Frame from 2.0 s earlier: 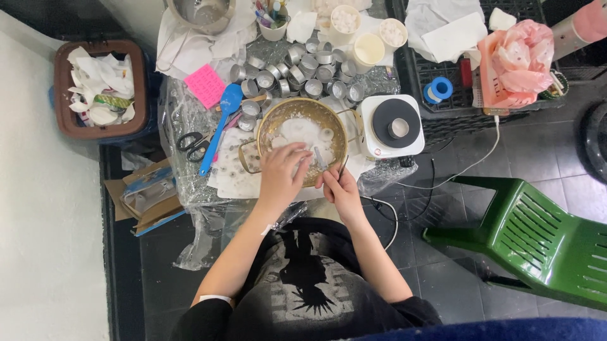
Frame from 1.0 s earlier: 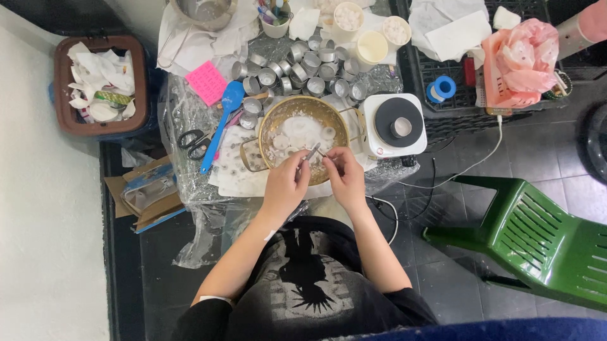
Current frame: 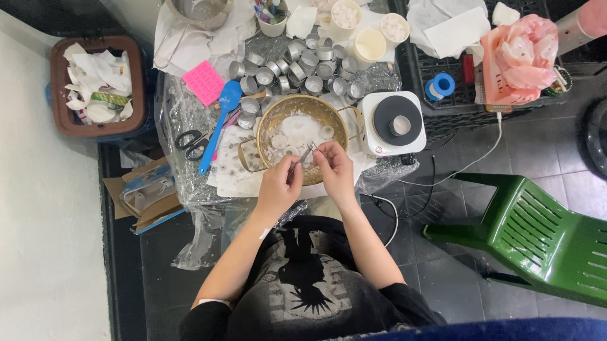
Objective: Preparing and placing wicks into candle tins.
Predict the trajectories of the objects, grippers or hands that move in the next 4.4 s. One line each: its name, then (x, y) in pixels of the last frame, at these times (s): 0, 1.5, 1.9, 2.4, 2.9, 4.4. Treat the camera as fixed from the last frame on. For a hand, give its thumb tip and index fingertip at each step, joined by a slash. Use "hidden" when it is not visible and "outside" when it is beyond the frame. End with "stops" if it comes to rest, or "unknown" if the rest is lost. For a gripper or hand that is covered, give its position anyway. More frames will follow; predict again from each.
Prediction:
metal tweezers: (321, 156) (322, 152) (323, 152) (324, 153) (326, 153) (310, 169)
thin metal spatula: (303, 157) (298, 153) (297, 153) (296, 154) (299, 153) (295, 148)
left hand: (300, 166)/(299, 161) (297, 162)/(296, 157) (296, 162)/(295, 156) (295, 162)/(294, 156) (294, 161)/(298, 152) (298, 159)/(293, 149)
right hand: (316, 153)/(318, 152) (315, 151)/(312, 142) (314, 149)/(317, 141) (311, 153)/(312, 149) (311, 152)/(313, 153) (301, 175)/(318, 177)

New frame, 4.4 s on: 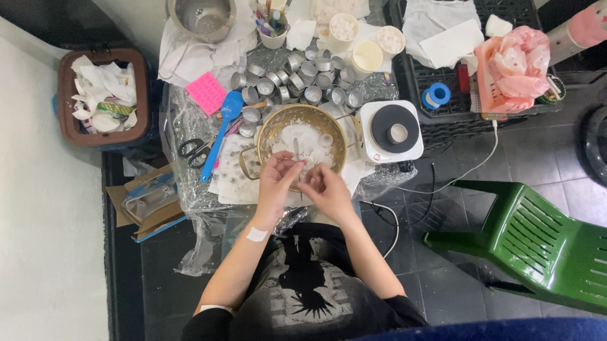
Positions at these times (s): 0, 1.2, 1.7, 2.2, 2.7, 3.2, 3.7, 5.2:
metal tweezers: (311, 175) (307, 174) (304, 149) (298, 128) stops
thin metal spatula: (296, 154) (320, 145) (381, 130) (442, 141) (420, 132) (419, 134) (414, 137) (415, 138)
left hand: (299, 166)/(294, 156) (320, 188)/(312, 171) (307, 156)/(303, 152) (298, 140)/(292, 138) stops
right hand: (302, 182)/(319, 183) (315, 166)/(324, 172) (370, 142)/(373, 129) (440, 140)/(433, 136) (427, 131)/(418, 129) (426, 134)/(417, 134) (421, 134)/(411, 136) (422, 137)/(413, 139)

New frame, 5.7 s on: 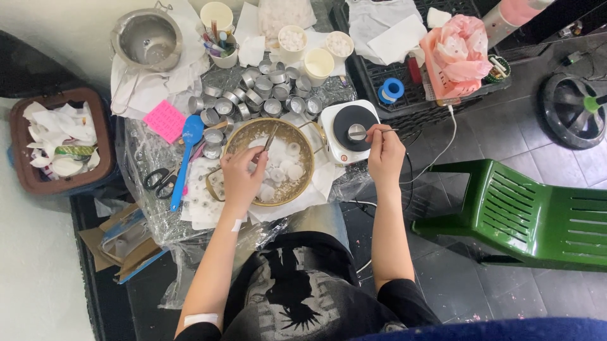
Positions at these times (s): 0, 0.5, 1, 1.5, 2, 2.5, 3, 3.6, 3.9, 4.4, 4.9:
metal tweezers: (268, 141) (269, 141) (268, 141) (266, 142) (291, 166) (303, 163) (304, 160) (299, 160) (298, 166) (301, 169) (338, 141)
thin metal spatula: (374, 133) (373, 129) (377, 128) (378, 137) (309, 164) hidden hidden hidden hidden (321, 162) (398, 139)
left hand: (266, 155)/(263, 153) (266, 156)/(263, 153) (265, 155)/(263, 154) (265, 157)/(262, 150) (288, 179)/(285, 175) (266, 175)/(270, 168) (272, 168)/(269, 142) (274, 171)/(262, 176) (285, 178)/(278, 163) (303, 177)/(305, 164) (330, 145)/(336, 136)
right hand: (378, 129)/(370, 133) (377, 126)/(371, 128) (383, 126)/(375, 128) (384, 136)/(376, 137) (293, 171)/(305, 168) (301, 163)/(313, 163) (301, 164)/(312, 165) (299, 169)/(309, 170) (297, 173)/(309, 174) (313, 165)/(314, 158) (409, 136)/(394, 133)

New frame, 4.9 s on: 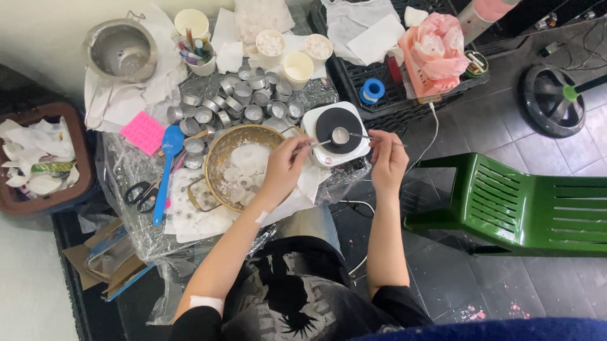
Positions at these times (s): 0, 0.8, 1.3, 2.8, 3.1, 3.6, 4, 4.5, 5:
thin metal spatula: (376, 139) (371, 131) (368, 131) (356, 128) (365, 130) (356, 127) (357, 128) (362, 129) (362, 130)
left hand: (308, 149)/(313, 140) (318, 139)/(327, 130) (326, 135)/(331, 131) (325, 135)/(328, 132) (325, 135)/(327, 132) (325, 135)/(328, 133) (325, 136)/(327, 133) (324, 135)/(327, 133) (317, 139)/(324, 131)
right hand: (385, 137)/(371, 134) (368, 126)/(363, 130) (367, 125)/(361, 131) (355, 123)/(349, 129) (361, 124)/(354, 130) (355, 124)/(350, 130) (355, 125)/(349, 131) (361, 122)/(356, 128) (360, 123)/(354, 127)

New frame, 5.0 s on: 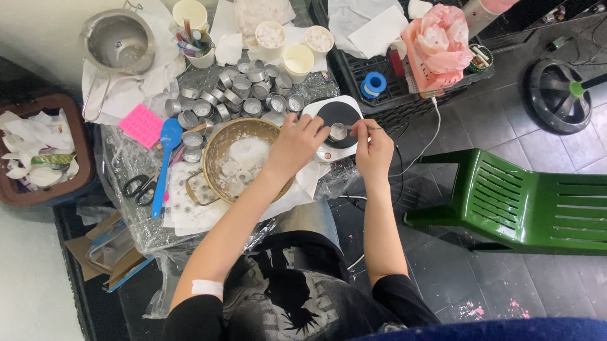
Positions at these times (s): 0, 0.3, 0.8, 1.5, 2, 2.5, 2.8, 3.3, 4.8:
metal tweezers: hidden (292, 138) (255, 163) stops
thin metal spatula: (362, 130) (361, 130) (363, 129) (369, 134) (371, 137) (379, 140) (376, 142) (366, 136) (360, 123)
left hand: (317, 138)/(324, 130) (284, 143)/(287, 137) (250, 171)/(249, 163) (254, 172)/(254, 165) stops
right hand: (361, 122)/(354, 127) (361, 126)/(354, 130) (367, 124)/(360, 127) (378, 132)/(370, 131) (375, 134)/(373, 133) (380, 137)/(378, 135) (378, 139)/(376, 137) (371, 134)/(368, 134) (364, 119)/(359, 120)

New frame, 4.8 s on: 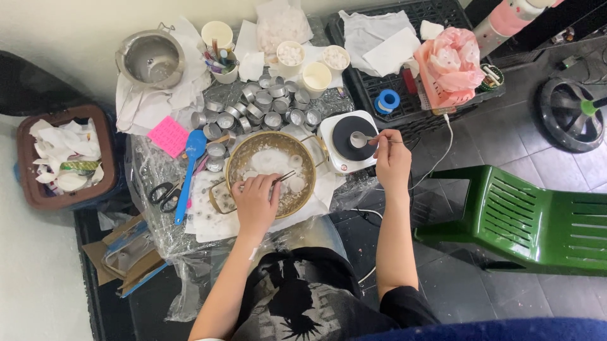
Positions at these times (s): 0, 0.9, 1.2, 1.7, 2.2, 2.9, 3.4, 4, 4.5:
metal tweezers: (283, 177) (282, 177) (282, 177) (282, 177) (255, 181) (285, 150) stops
left hand: (279, 183)/(279, 177) (278, 183)/(277, 176) (278, 183)/(277, 177) (278, 183)/(277, 177) (255, 196)/(254, 186) (282, 158)/(282, 152) stops

